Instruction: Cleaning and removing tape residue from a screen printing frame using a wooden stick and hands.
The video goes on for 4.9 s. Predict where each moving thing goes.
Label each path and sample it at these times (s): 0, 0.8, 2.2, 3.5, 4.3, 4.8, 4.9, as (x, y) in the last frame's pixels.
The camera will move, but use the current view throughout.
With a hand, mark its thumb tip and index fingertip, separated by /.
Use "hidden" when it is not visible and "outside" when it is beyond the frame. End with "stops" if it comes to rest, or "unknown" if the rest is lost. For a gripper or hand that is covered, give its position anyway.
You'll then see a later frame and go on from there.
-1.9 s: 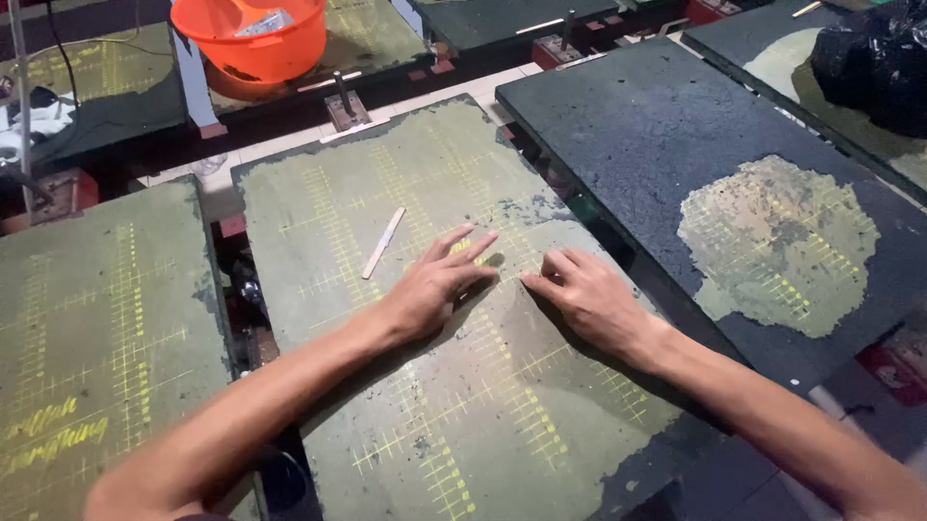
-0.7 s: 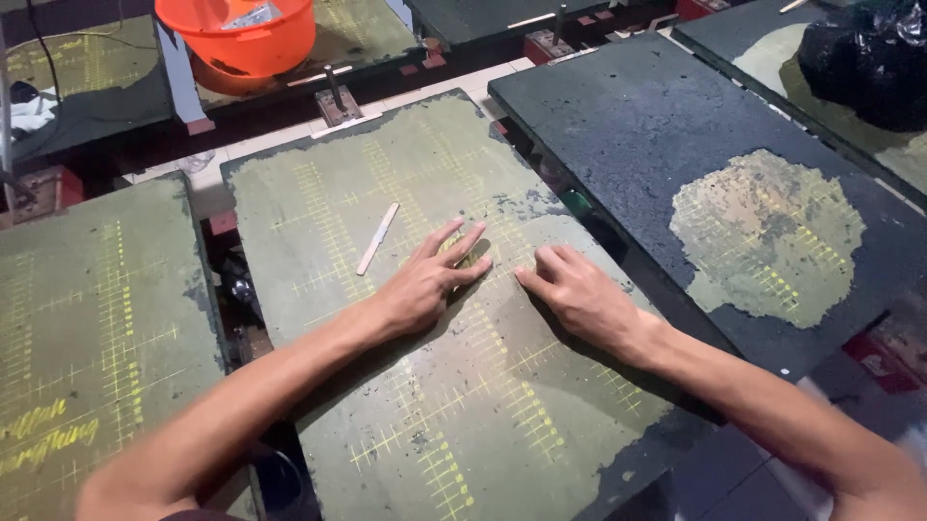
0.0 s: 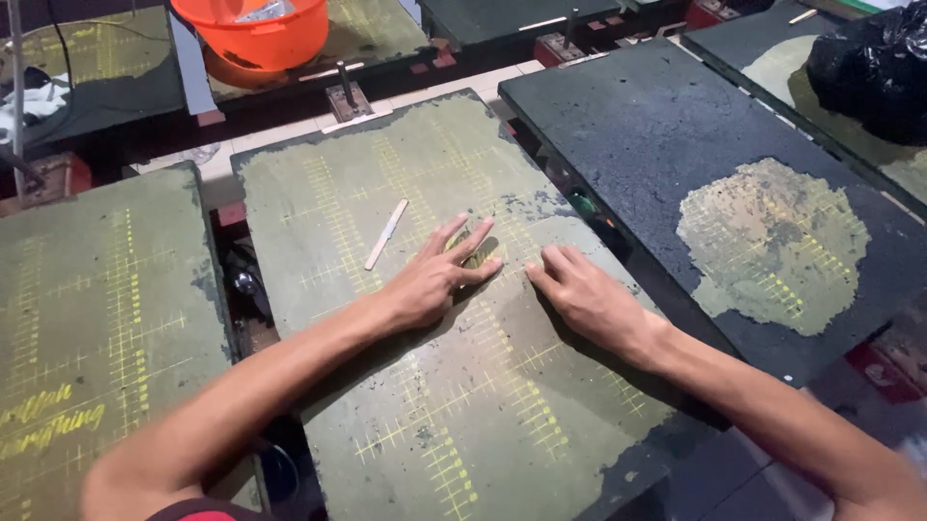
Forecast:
left hand: (448, 278)/(498, 267) (458, 274)/(491, 244) (533, 336)/(488, 261) (451, 280)/(470, 244) stops
right hand: (552, 278)/(533, 270) (547, 277)/(538, 270) (549, 285)/(533, 285) (502, 267)/(497, 275) (501, 254)/(500, 254) (492, 264)/(496, 266) (493, 263)/(495, 264)

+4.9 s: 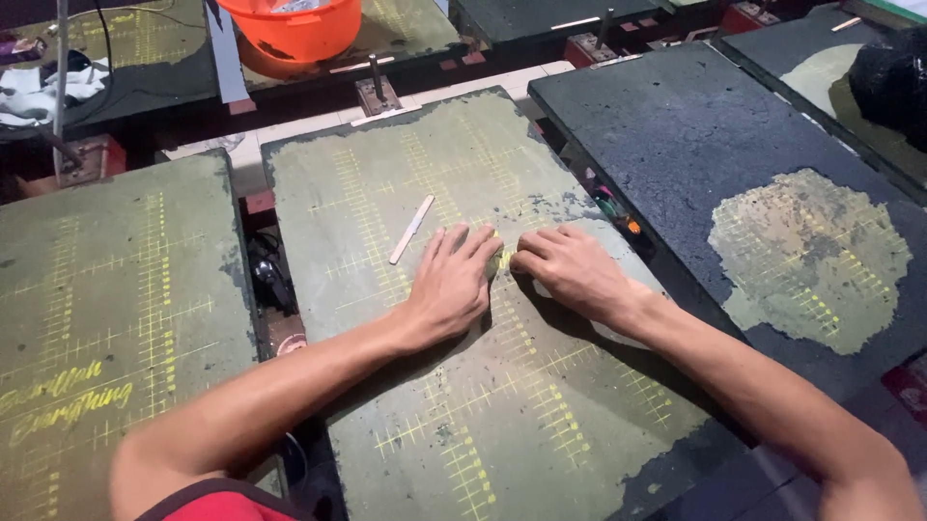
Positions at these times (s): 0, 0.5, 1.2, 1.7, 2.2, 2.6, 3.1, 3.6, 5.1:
left hand: (476, 278)/(498, 244) (475, 278)/(498, 244) (530, 283)/(518, 268) (529, 279)/(529, 282) (538, 264)/(536, 254) (548, 276)/(537, 274) (537, 280)/(528, 269) (526, 269)/(502, 279) (513, 128)/(510, 132)
right hand: (520, 264)/(522, 266) (526, 258)/(521, 263) (531, 263)/(520, 268) (526, 282)/(529, 280) (531, 264)/(535, 265) (531, 268)/(530, 274) (527, 252)/(524, 274) (583, 182)/(570, 198) (531, 105)/(557, 108)

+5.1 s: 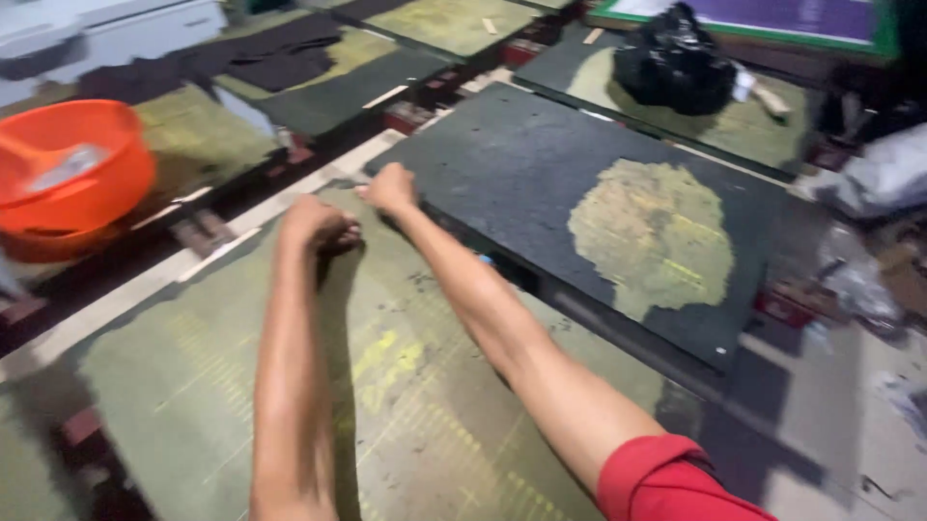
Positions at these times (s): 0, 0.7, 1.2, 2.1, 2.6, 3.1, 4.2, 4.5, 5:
left hand: (347, 222)/(346, 226) (329, 199)/(329, 213) (330, 183)/(333, 179) (472, 128)/(465, 117) (614, 236)/(579, 230) (543, 344)/(525, 356) (619, 489)/(624, 494) (629, 504)/(626, 503) (645, 519)/(639, 520)
right hand: (357, 191)/(384, 184) (348, 191)/(361, 193) (351, 194)/(361, 199) (463, 136)/(479, 162) (611, 211)/(562, 222) (577, 327)/(580, 326) outside outside outside

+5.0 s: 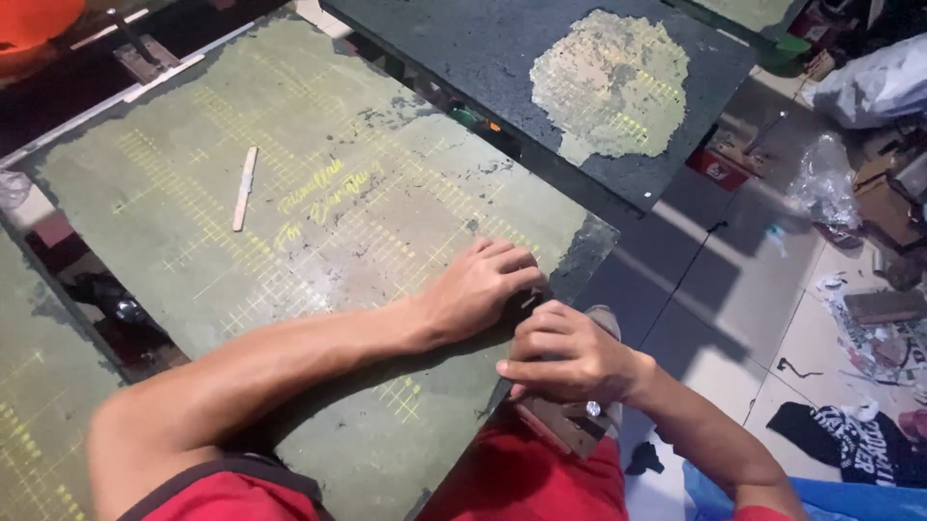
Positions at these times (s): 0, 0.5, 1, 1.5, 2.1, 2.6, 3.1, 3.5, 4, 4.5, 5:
left hand: (536, 285)/(533, 288) (504, 337)/(502, 340) (472, 410)/(475, 371) (458, 416)/(471, 368) (450, 415)/(467, 359) (451, 429)/(474, 376) (470, 421)/(498, 365) (484, 402)/(499, 384) (471, 381)/(471, 375) (480, 353)/(476, 351) (484, 337)/(477, 338)
right hand: (505, 394)/(503, 375) (504, 394)/(502, 378) (494, 407)/(492, 392) (553, 369)/(526, 353) (495, 427)/(478, 399) (478, 401)/(485, 399) (473, 396)/(495, 398) (507, 391)/(509, 389) (537, 403)/(537, 394) (487, 426)/(479, 401) (491, 411)/(497, 405)

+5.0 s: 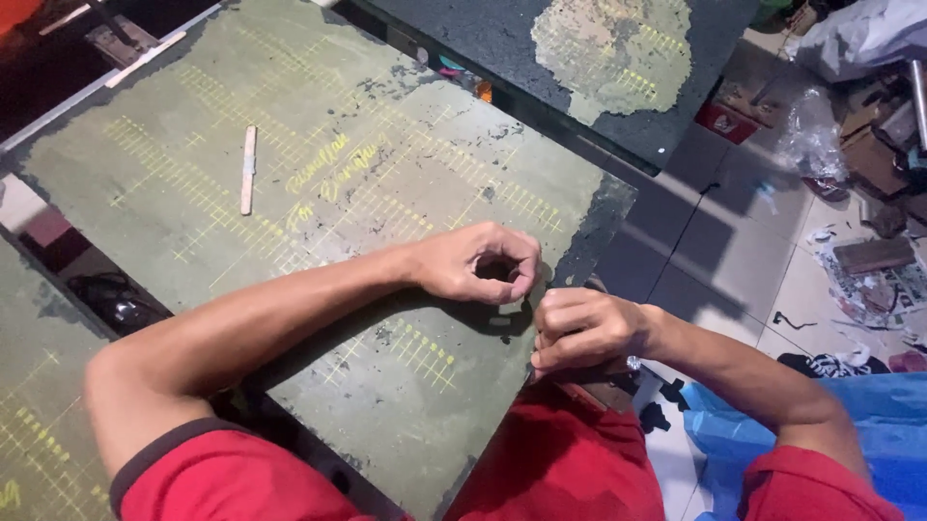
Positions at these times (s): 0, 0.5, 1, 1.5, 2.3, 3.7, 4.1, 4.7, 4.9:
left hand: (522, 299)/(514, 300) (528, 292)/(522, 295) (528, 283)/(533, 285) (522, 250)/(535, 212) (525, 254)/(536, 209) (525, 253)/(536, 208) (531, 257)/(540, 211) stops
right hand: (533, 372)/(538, 366) (533, 366)/(533, 361) (538, 370)/(528, 368) (541, 367)/(526, 368) (542, 371)/(533, 371) (540, 370)/(541, 367) (534, 363)/(531, 356) (538, 367)/(532, 352) (546, 358)/(541, 347)

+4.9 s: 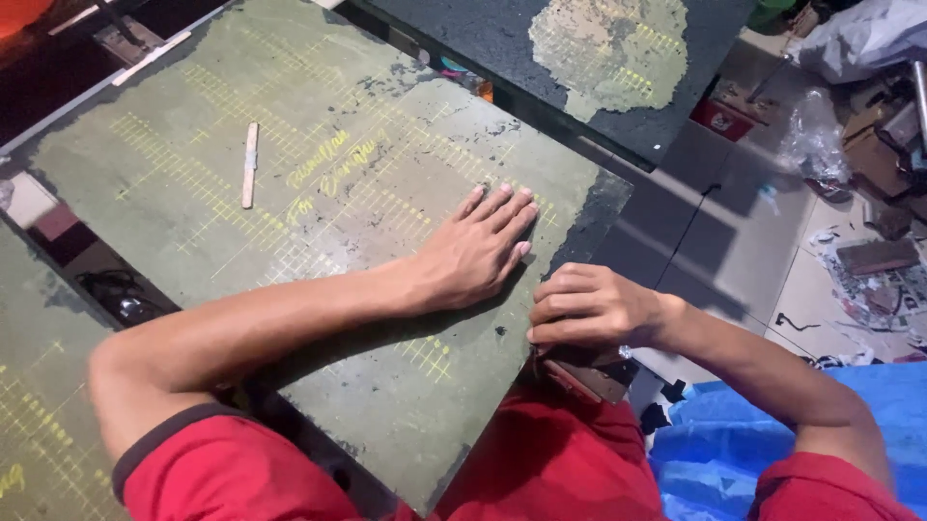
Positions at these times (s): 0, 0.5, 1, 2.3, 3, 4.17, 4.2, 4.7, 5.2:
black strip of tape residue: hidden (537, 343) (544, 342) (545, 331) (536, 336) (546, 322) stops
left hand: (526, 252)/(536, 209) (526, 288)/(539, 260) (525, 391)/(540, 344) (513, 394)/(541, 334) (518, 388)/(535, 341) (532, 388)/(530, 333) (536, 391)/(534, 319) (512, 390)/(536, 329) (507, 404)/(534, 329)
right hand: (538, 348)/(534, 338) (544, 349)/(544, 339) (553, 340)/(543, 325) (568, 327)/(544, 318) (550, 337)/(535, 325) (552, 328)/(543, 299) (549, 323)/(535, 297) (555, 327)/(548, 265) (560, 306)/(551, 280)

